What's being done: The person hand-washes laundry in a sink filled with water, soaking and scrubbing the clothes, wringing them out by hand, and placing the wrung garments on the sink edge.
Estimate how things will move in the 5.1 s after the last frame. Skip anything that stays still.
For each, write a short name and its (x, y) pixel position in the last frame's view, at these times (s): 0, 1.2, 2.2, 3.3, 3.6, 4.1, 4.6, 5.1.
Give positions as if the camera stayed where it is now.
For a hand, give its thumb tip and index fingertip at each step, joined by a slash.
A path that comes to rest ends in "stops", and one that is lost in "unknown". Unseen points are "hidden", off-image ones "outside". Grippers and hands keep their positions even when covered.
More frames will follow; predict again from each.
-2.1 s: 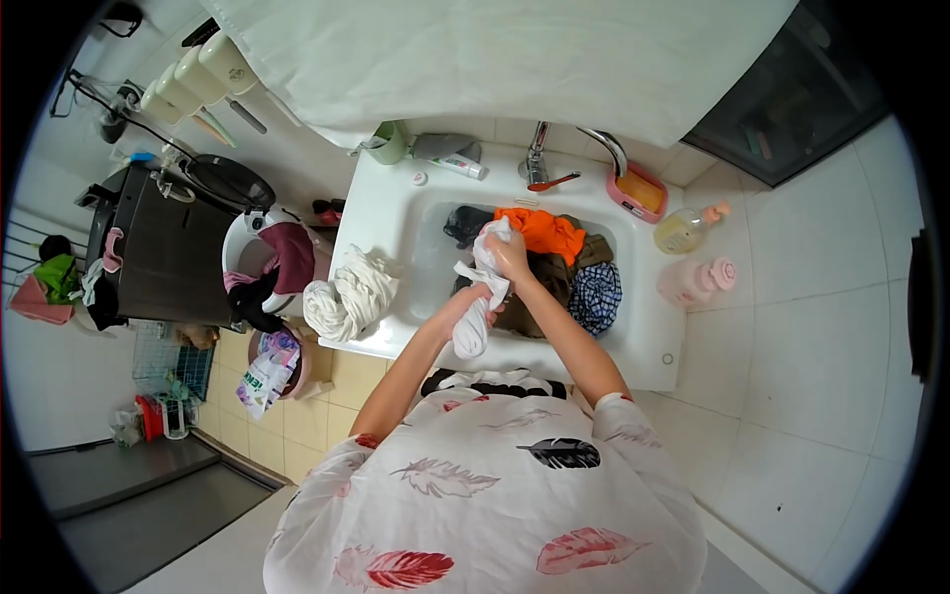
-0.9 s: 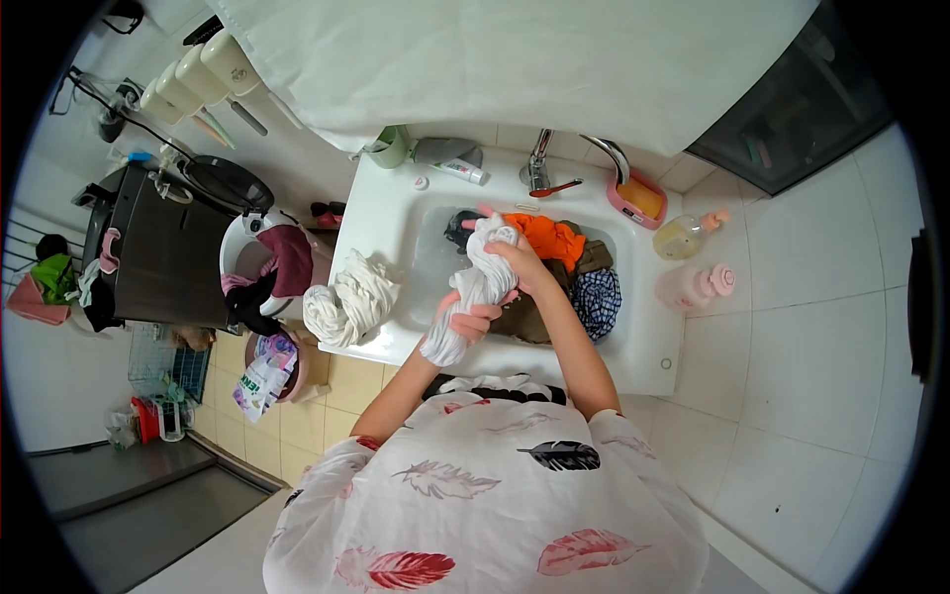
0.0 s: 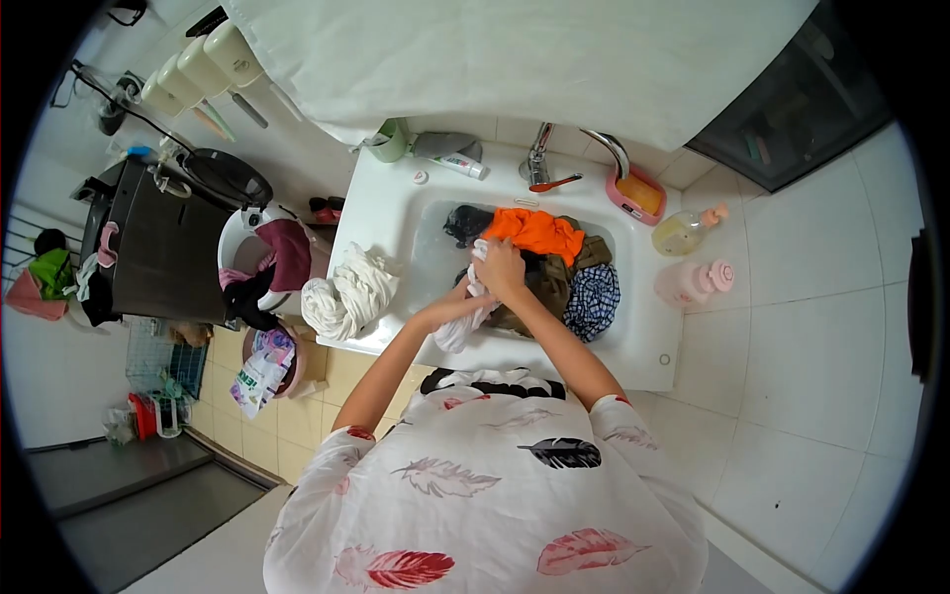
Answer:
pale white garment: (471, 300) (328, 267) (340, 292) stops
black garment: (468, 230) (468, 230) (490, 291) (475, 273) (469, 270) (456, 261) (462, 274) (469, 277)
left hand: (490, 301)/(490, 282) (342, 294)/(313, 277) (476, 327)/(471, 283) (443, 272)/(440, 260) (461, 299)/(456, 264) (472, 306)/(467, 270) (470, 320)/(468, 280) (471, 303)/(466, 284)
right hand: (478, 254)/(491, 246) (324, 238)/(322, 236) (495, 294)/(498, 301) (504, 260)/(511, 246) (500, 309)/(495, 280) (498, 292)/(487, 274) (494, 303)/(491, 282) (501, 293)/(488, 256)

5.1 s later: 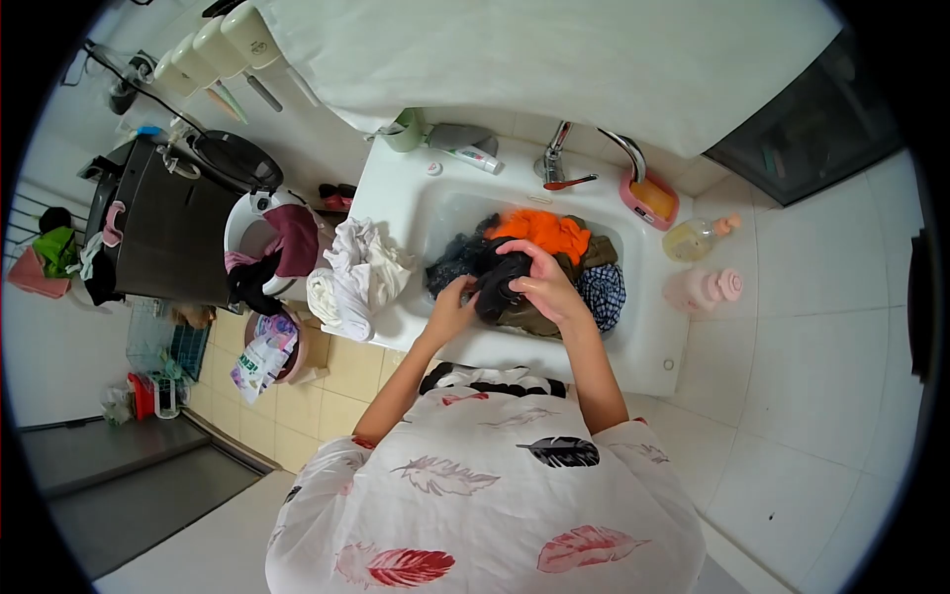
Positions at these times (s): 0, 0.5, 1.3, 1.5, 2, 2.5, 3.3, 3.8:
black garment: (481, 272) (477, 279) (478, 265) (477, 257) (482, 258) (487, 263) (479, 249) (466, 221)
left hand: (480, 297)/(476, 278) (440, 264)/(437, 262) (457, 304)/(459, 277) (451, 276)/(448, 254) (470, 271)/(466, 250) (451, 280)/(454, 264) (481, 258)/(472, 234) (459, 208)/(429, 166)
right hand: (513, 289)/(502, 252) (528, 286)/(527, 272) (494, 298)/(495, 280) (497, 256)/(506, 243) (498, 265)/(504, 259) (507, 263)/(517, 262) (543, 244)/(537, 214) (472, 261)/(484, 224)

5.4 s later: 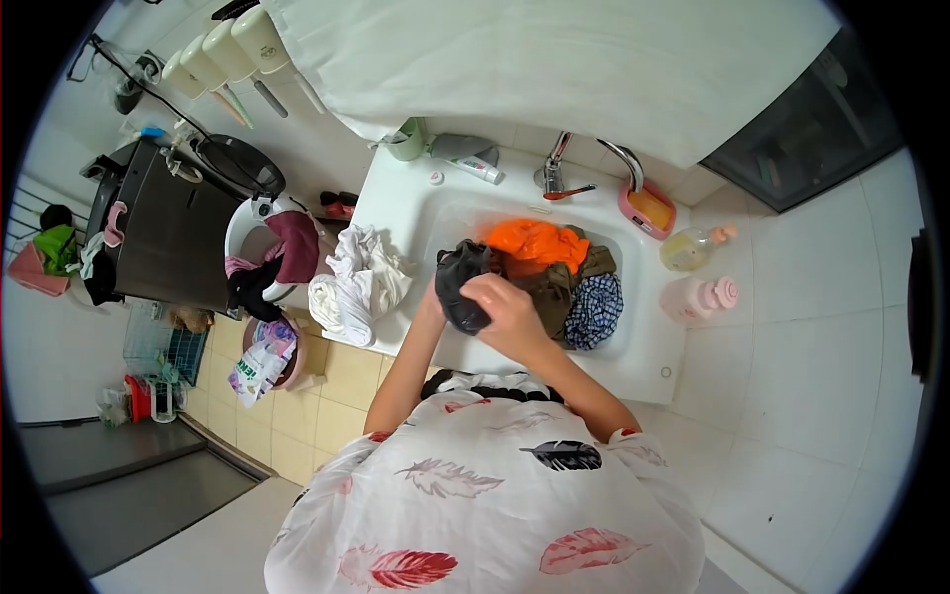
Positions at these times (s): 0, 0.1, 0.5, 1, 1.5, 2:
black garment: (465, 282) (479, 276) (505, 253) (510, 261) (495, 277) (486, 280)
left hand: (472, 265)/(486, 258) (445, 253)/(471, 251) (471, 233)/(505, 230) (483, 278)/(513, 275) (505, 304)/(503, 282) (484, 286)/(488, 284)
right hand: (470, 312)/(467, 292) (500, 289)/(509, 264) (524, 242)/(504, 235) (535, 234)/(519, 224) (502, 242)/(494, 229) (488, 251)/(482, 250)

